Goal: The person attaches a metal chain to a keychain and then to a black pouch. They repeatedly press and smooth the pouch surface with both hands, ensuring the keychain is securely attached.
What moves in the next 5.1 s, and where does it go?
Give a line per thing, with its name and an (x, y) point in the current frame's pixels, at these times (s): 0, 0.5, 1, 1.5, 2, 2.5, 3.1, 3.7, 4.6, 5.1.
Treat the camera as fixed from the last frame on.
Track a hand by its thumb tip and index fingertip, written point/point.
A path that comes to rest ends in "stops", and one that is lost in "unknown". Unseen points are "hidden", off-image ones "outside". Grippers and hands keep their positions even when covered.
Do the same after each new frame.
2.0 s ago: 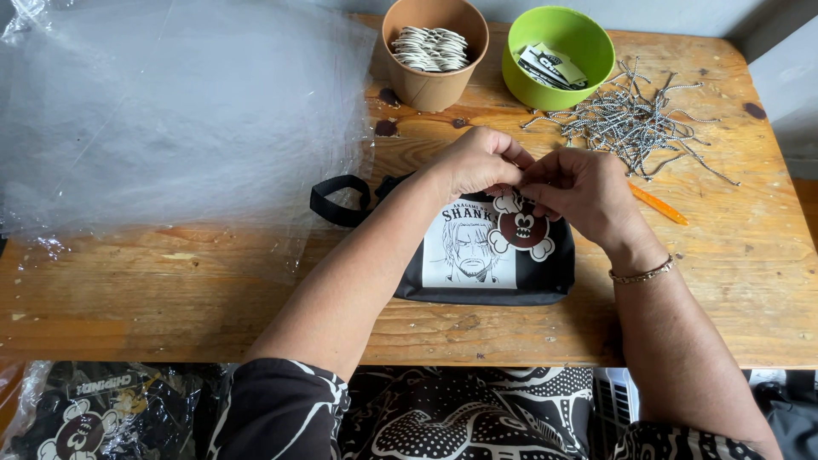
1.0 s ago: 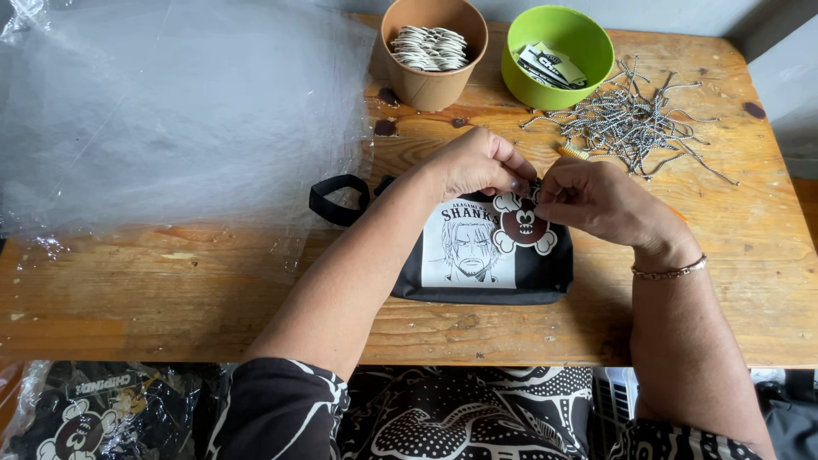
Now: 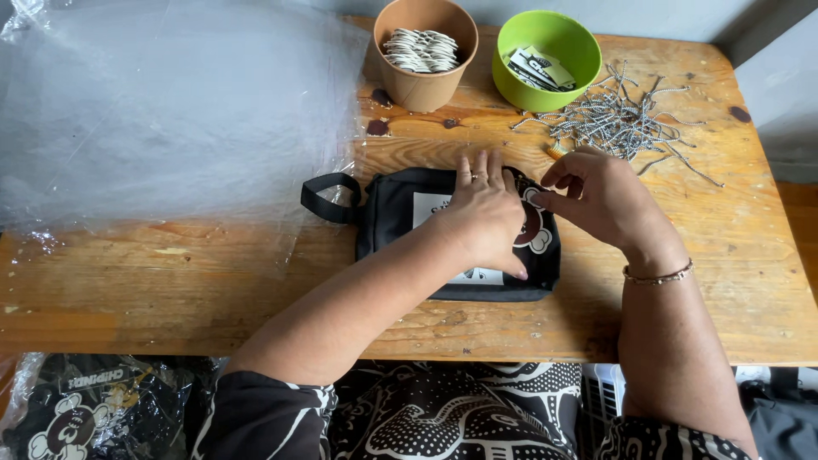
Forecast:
black pouch with white print: (458, 234) (457, 233) (458, 236) (457, 237) (458, 232) (459, 225) (465, 222) (464, 222) (464, 223) (469, 210)
skull and crossbones keychain: (529, 222) (524, 230) (529, 229) (519, 229) (498, 241) (515, 216) (511, 216) (505, 214) hidden hidden
left hand: (523, 281)/(509, 185) (540, 272)/(519, 186) (534, 273)/(513, 212) (552, 285)/(497, 188) (528, 291)/(478, 165) (514, 274)/(457, 150) (512, 286)/(476, 168) (516, 283)/(472, 167) (503, 278)/(463, 165) (516, 268)/(468, 151)
right hand: (537, 200)/(545, 188) (538, 213)/(545, 210) (523, 190)/(529, 166) (516, 188)/(523, 170) (488, 219)/(486, 170) (518, 197)/(514, 173) (509, 223)/(510, 195) (506, 229)/(522, 217) (479, 224)/(472, 180) (487, 211)/(481, 194)

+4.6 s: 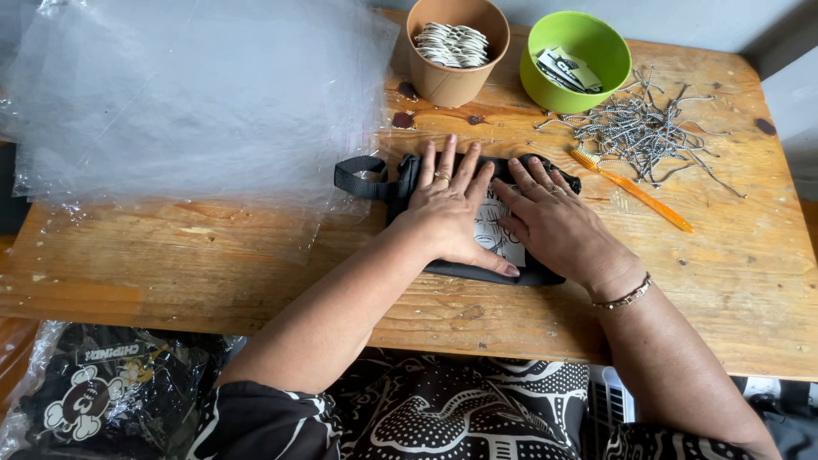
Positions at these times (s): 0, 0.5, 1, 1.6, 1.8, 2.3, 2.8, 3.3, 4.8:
black pouch with white print: (484, 218) (491, 206) stops
skull and crossbones keychain: hidden hidden hidden hidden (564, 193) (545, 201) (531, 207) (546, 201) (546, 201)
orange toothbrush: (633, 190) (633, 190) (633, 190) (633, 190) (633, 190) (633, 190) (633, 190) (632, 191) (585, 150)
left hand: (523, 274)/(486, 161) (536, 265)/(493, 147) (529, 256)/(487, 157) (520, 261)/(491, 160) (510, 251)/(487, 157) (526, 262)/(483, 161) (529, 262)/(487, 157) (486, 180)/(471, 149) (424, 173)/(446, 157)
right hand: (498, 220)/(493, 177) (507, 208)/(502, 191) (504, 204)/(496, 180) (494, 211)/(492, 190) (486, 215)/(480, 192) (497, 203)/(492, 183) (523, 209)/(526, 183) (577, 170)/(577, 162) (583, 153)/(581, 146)

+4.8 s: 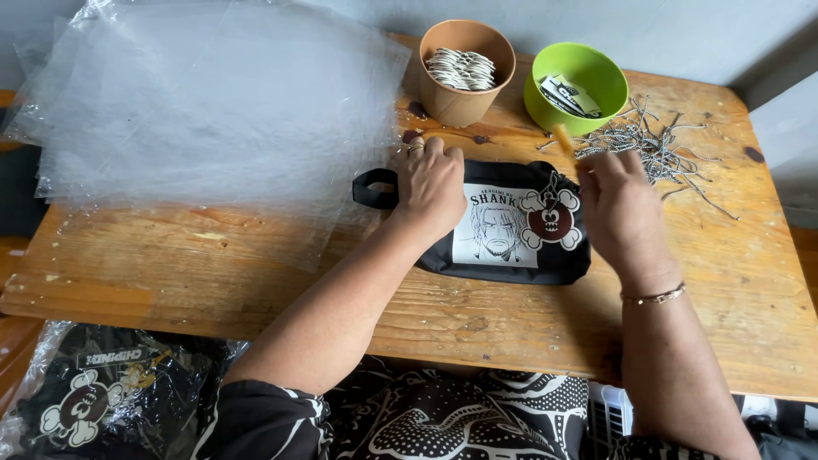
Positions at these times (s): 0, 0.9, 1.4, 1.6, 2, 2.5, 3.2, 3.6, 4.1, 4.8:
orange toothbrush: (587, 171) (575, 192) (526, 216) (506, 222) (514, 252) (601, 184) (611, 205) stops
left hand: (431, 189)/(453, 174) (447, 177)/(450, 160) (473, 130)/(461, 182) (484, 141)/(464, 190) (487, 149)/(465, 188) (538, 231)/(509, 172) (533, 249)/(509, 192) (465, 201)/(476, 153) (465, 188)/(464, 168) (459, 183)/(465, 155)
right hand: (584, 174)/(582, 167) (554, 186)/(560, 183) (510, 211)/(483, 206) (511, 218)/(493, 212) (510, 253)/(492, 250) (612, 191)/(603, 175) (519, 184)/(510, 169) (516, 192)/(518, 164) (516, 190)/(514, 164) (482, 212)/(496, 183)

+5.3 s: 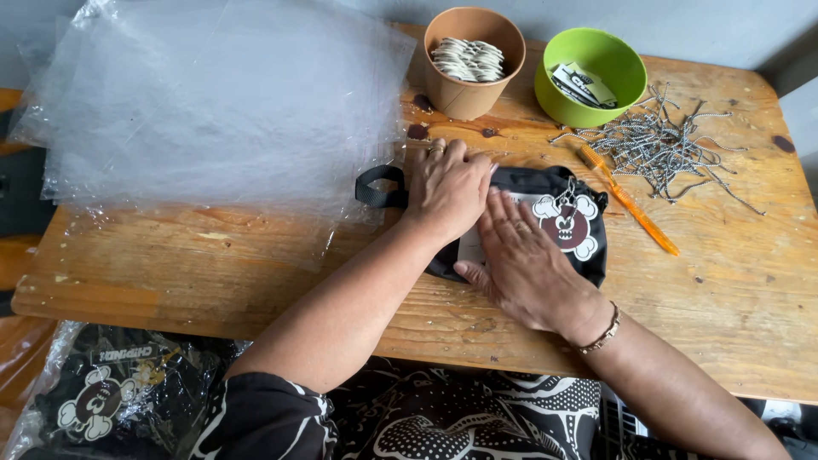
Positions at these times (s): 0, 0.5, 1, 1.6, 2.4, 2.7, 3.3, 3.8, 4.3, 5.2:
black pouch with white print: (506, 226) (507, 218) (505, 215) (505, 216) (503, 213) (502, 215) (500, 211) (501, 206) (502, 207) (508, 219)
left hand: (486, 176)/(478, 180) (530, 182)/(498, 160) (547, 215)/(516, 166) (537, 201)/(515, 146) (531, 190)/(503, 158) (528, 183)/(503, 159) (529, 183)/(505, 155) (525, 171)/(500, 141) (524, 173)/(508, 154) (518, 219)/(504, 186)
right hand: (446, 261)/(478, 207) (451, 257)/(471, 213) (560, 209)/(570, 187) (504, 244)/(505, 213) (446, 279)/(477, 221) (446, 295)/(452, 232) (493, 292)/(508, 246) (475, 271)/(485, 271) (528, 179)/(528, 152) (525, 166)/(536, 160)

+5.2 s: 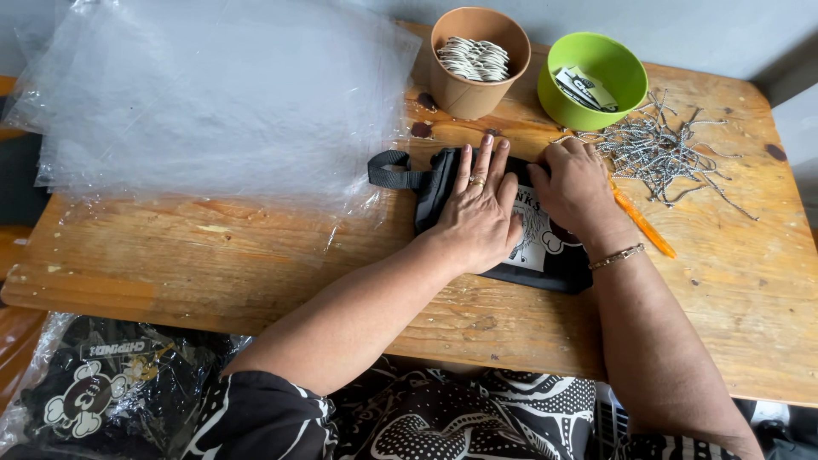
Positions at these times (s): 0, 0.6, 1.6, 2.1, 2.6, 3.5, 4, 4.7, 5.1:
left hand: (521, 220)/(508, 187) (521, 223)/(510, 189) (532, 236)/(482, 182) (537, 250)/(469, 179) (538, 224)/(477, 182) (547, 178)/(488, 193) (531, 173)/(480, 184) (508, 158)/(477, 186) (509, 163)/(480, 184)
right hand: (528, 168)/(539, 163) (535, 168)/(538, 165) (528, 180)/(532, 169) (524, 179)/(530, 171) (532, 164)/(542, 160) (439, 236)/(458, 207) (429, 243)/(443, 208) (425, 267)/(459, 196) (429, 264)/(466, 190)

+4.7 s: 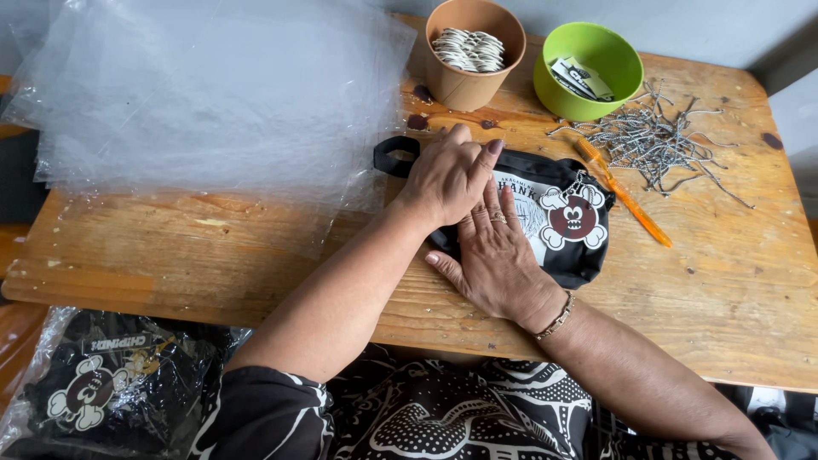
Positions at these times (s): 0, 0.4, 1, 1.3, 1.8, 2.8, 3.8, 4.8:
black pouch with white print: (510, 213) (514, 211) (514, 209) (515, 209) (515, 208) (515, 207) (496, 195) (497, 199)
left hand: (502, 148)/(472, 177) (503, 153)/(475, 175) (501, 158)/(492, 162) (502, 163)/(488, 163) (514, 157)/(490, 168) (500, 179)/(488, 170) (518, 201)/(517, 163) (521, 199)/(512, 171)
right hand: (421, 258)/(454, 187) (425, 255)/(461, 181) (423, 255)/(463, 177) (423, 257)/(460, 180) (423, 258)/(448, 188) (442, 288)/(460, 227) (478, 270)/(493, 226) (525, 225)/(556, 205)

